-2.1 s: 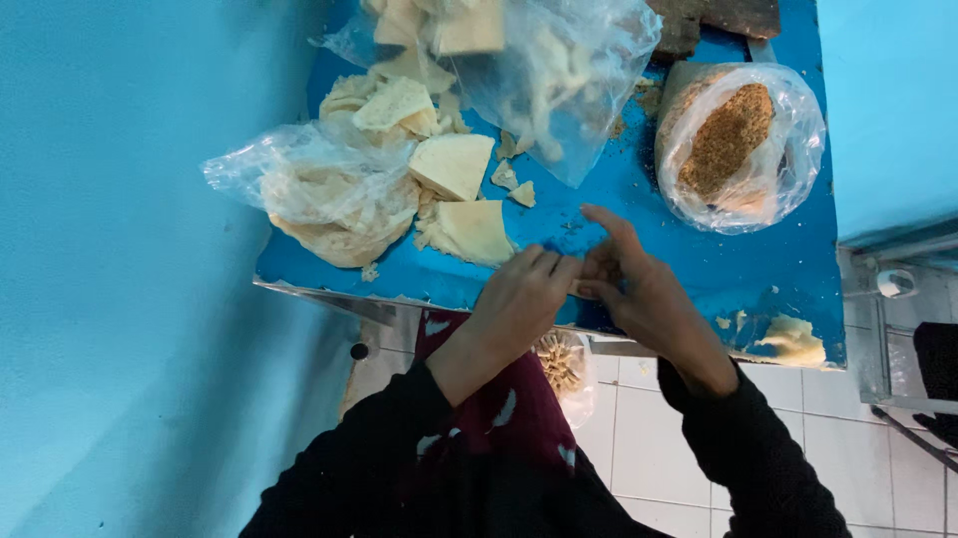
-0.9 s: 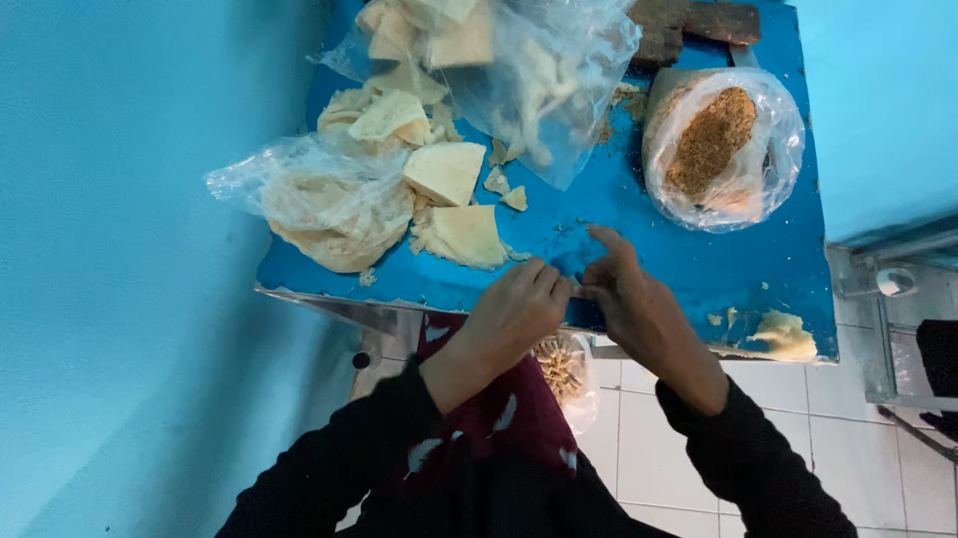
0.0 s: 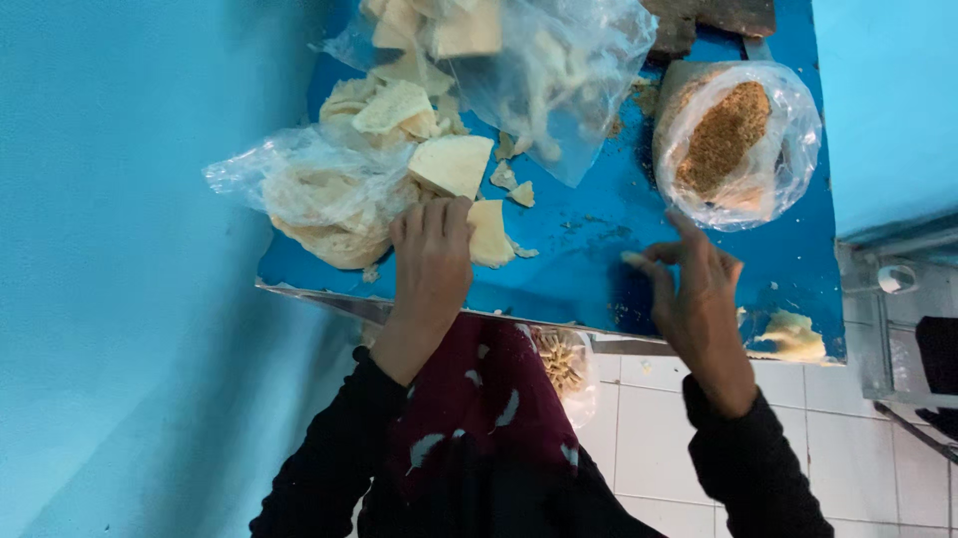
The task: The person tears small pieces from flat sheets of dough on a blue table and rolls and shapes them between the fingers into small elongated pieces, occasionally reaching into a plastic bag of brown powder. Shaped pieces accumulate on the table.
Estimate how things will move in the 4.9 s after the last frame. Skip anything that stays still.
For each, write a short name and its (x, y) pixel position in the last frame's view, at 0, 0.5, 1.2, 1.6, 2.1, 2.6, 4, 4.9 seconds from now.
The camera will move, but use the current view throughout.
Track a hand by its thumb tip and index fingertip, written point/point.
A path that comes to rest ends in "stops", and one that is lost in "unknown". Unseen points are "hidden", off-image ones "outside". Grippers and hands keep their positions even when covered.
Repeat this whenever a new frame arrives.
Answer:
small rolled dough piece: (636, 262) (670, 227) stops
thin stack of dough sheets: (486, 235) (480, 235) (636, 154) (587, 202) (548, 270) (541, 284) (475, 236) (475, 236)
small dough wrapper: hidden hidden hidden hidden hidden (565, 270) (588, 281) (592, 288)
left hand: (474, 227)/(466, 204) (468, 239)/(471, 211) (471, 233)/(470, 206) (492, 246)/(502, 219) (510, 254)/(539, 243) (543, 278)/(540, 253) (566, 289)/(558, 283) (551, 332)/(554, 316)
right hand: (648, 262)/(670, 215) (481, 239)/(480, 162) (649, 188)/(654, 146) (595, 237)/(588, 199) (564, 254)/(587, 186) (581, 282)/(597, 236) (599, 298)/(630, 256) (763, 397)/(751, 329)

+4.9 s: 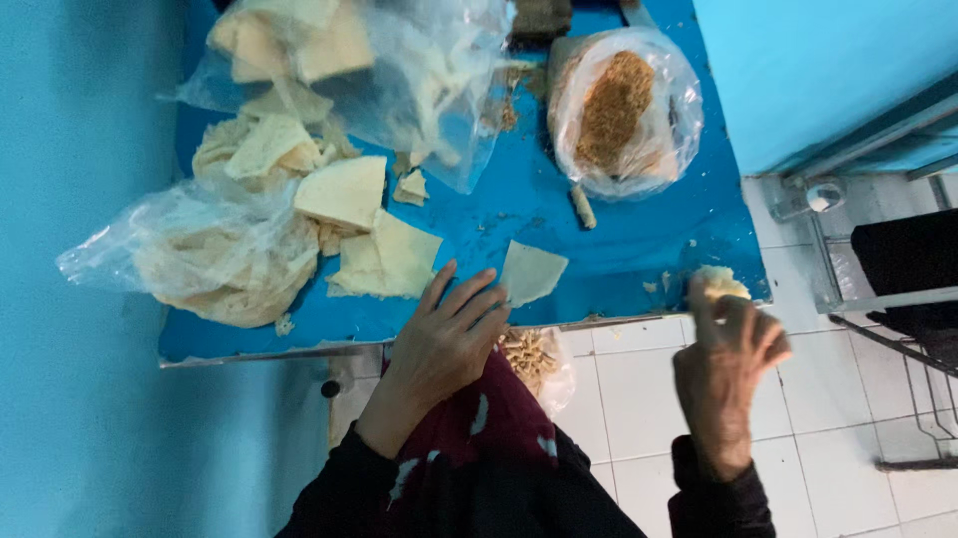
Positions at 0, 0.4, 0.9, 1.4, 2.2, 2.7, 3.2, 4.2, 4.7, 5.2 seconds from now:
left hand: (502, 327)/(502, 311) (502, 325)/(513, 301) (515, 324)/(521, 303) (508, 322)/(517, 301) (505, 293)/(486, 281) (502, 292)/(487, 293) (513, 286)/(500, 284) (512, 278)/(518, 271) (512, 273)/(517, 269) (510, 279)/(512, 261)
right hand: (714, 341)/(689, 280) (619, 293)/(572, 265) (584, 277)/(530, 244) (635, 127)/(618, 104) (622, 138)/(639, 93) (593, 305)/(546, 269) (577, 282)/(576, 232) (541, 278)/(524, 192) (545, 272)/(536, 202) (543, 271)/(531, 215)

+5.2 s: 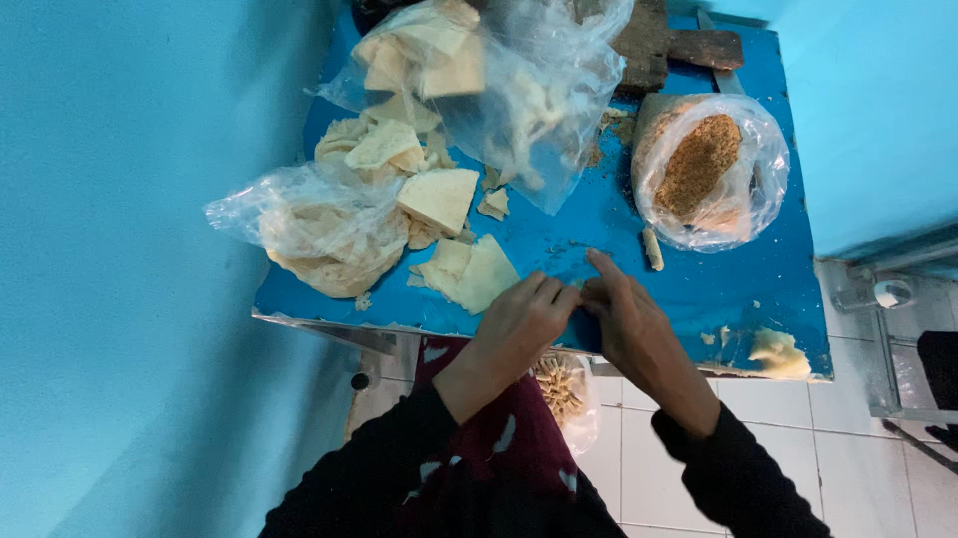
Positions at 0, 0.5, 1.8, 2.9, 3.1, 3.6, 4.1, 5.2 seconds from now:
small dough wrapper: (579, 293) (579, 300) hidden (651, 269) stops
left hand: (560, 310)/(565, 293) (569, 334)/(558, 296) (573, 309)/(566, 274) (576, 301)/(564, 281) (574, 301)/(566, 295) (581, 310)/(573, 302) (590, 320)/(581, 312) (572, 320)/(577, 318)
right hand: (594, 309)/(595, 252) (621, 334)/(600, 282) (620, 279)/(643, 213) (604, 292)/(618, 266) (598, 304)/(617, 278) (605, 299)/(634, 274) (614, 301)/(641, 273) (618, 323)/(635, 293)

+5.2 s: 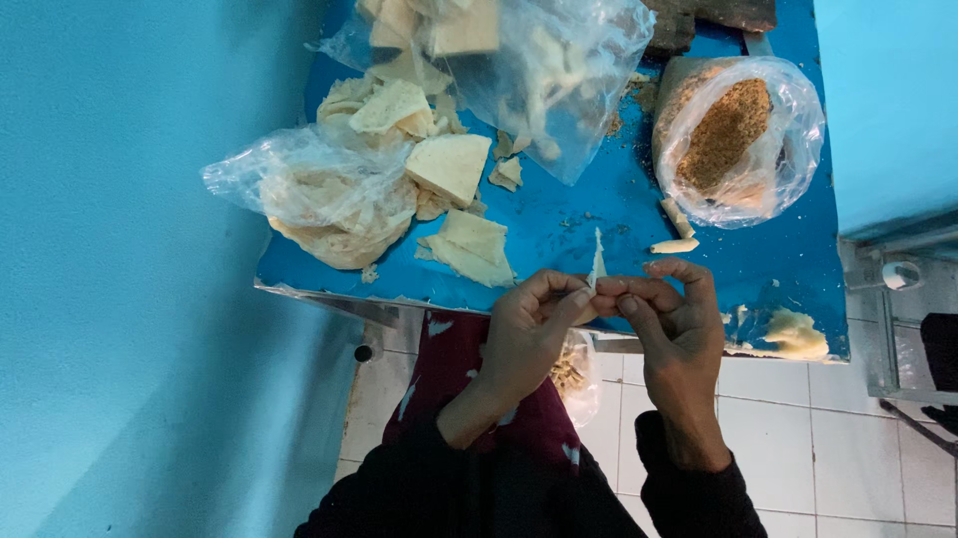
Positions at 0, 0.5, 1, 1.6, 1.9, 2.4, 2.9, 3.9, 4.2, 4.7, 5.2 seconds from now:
small dough wrapper: (596, 272) (581, 290) (584, 280) (583, 305) (593, 294) (599, 295) (598, 304) (599, 315) (604, 317) (609, 331) (597, 317)
left hand: (583, 296)/(588, 294) (575, 293)/(587, 290) (580, 293)/(585, 284) (575, 291)/(576, 285) (590, 302)/(576, 287) (603, 324)/(600, 311) (602, 323)/(598, 318) (602, 323)/(596, 326) (599, 319)/(596, 324) (599, 327)/(598, 326) (595, 319)/(592, 317)
right hand: (630, 300)/(649, 270) (595, 322)/(641, 279) (612, 313)/(659, 268) (612, 328)/(657, 282) (621, 317)/(665, 275) (623, 322)/(675, 283) (617, 322)/(674, 295) (625, 324)/(673, 293) (620, 329)/(671, 296) (626, 325)/(681, 293) (619, 328)/(682, 310)

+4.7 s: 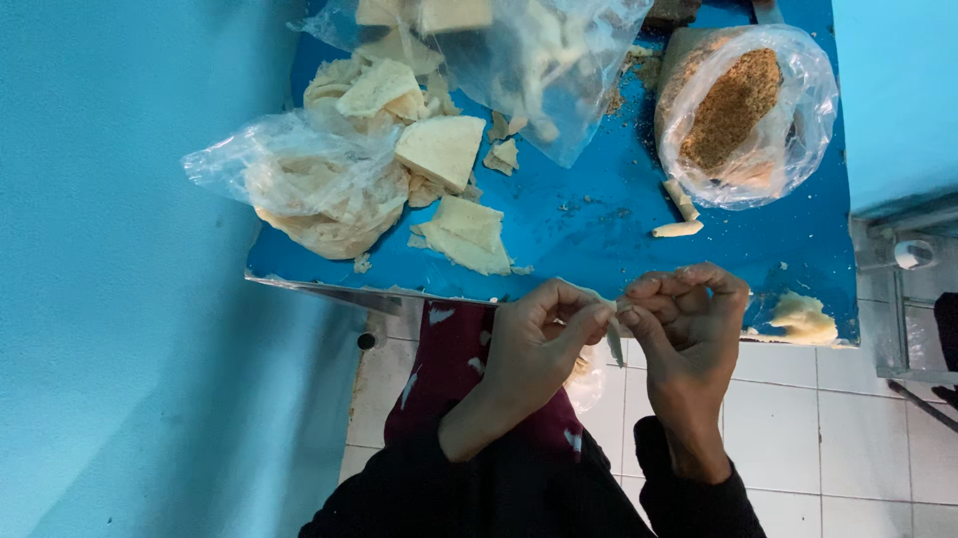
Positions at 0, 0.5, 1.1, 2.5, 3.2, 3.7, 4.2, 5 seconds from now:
small dough wrapper: (611, 317) (598, 303) (603, 298) (595, 305) (601, 320) (605, 320) (605, 327) (606, 312)
left hand: (601, 313)/(599, 312) (596, 305)/(593, 303) (606, 318)/(601, 304) (591, 321)/(588, 301) (598, 325)/(591, 301) (592, 322)/(588, 307) (597, 326)/(592, 315) (595, 332)/(590, 323)
right hand: (628, 310)/(685, 277) (621, 314)/(686, 295) (619, 312)/(685, 290) (609, 329)/(677, 277) (622, 320)/(674, 270) (611, 326)/(658, 273) (621, 327)/(673, 278) (627, 321)/(671, 274)

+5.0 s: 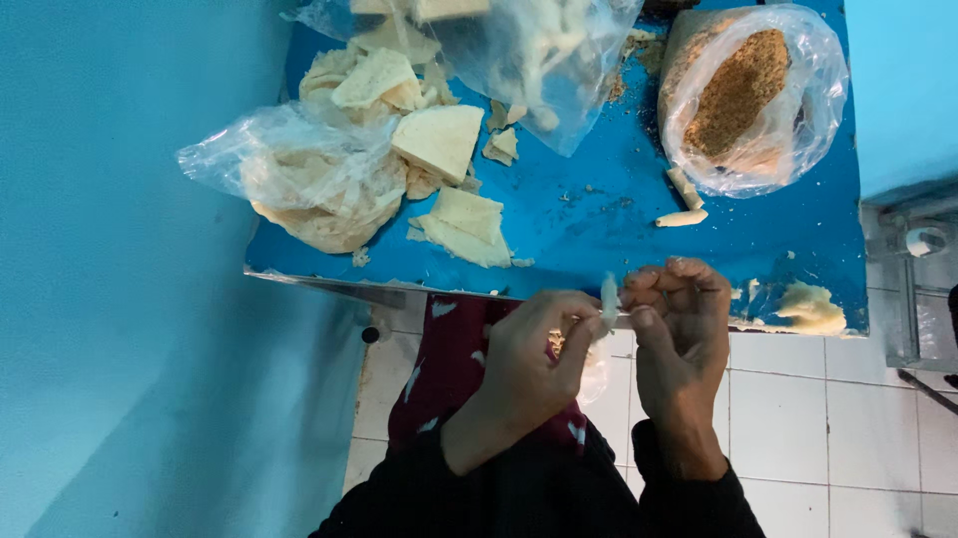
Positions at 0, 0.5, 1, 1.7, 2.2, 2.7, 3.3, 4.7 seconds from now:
small dough wrapper: (609, 303) (612, 327) (608, 327) (608, 308) (604, 301) (604, 302) (602, 301) (591, 301)
left hand: (598, 323)/(593, 315) (585, 318)/(595, 306) (600, 323)/(599, 313) (606, 333)/(604, 314) (605, 324)/(596, 309) (607, 324)/(592, 309) (605, 324)/(582, 314) (591, 311)/(576, 292)
right hand: (631, 312)/(675, 264) (649, 312)/(678, 263) (623, 332)/(696, 287) (625, 328)/(688, 286) (619, 327)/(697, 289) (617, 326)/(696, 295) (615, 333)/(678, 296) (603, 317)/(644, 268)

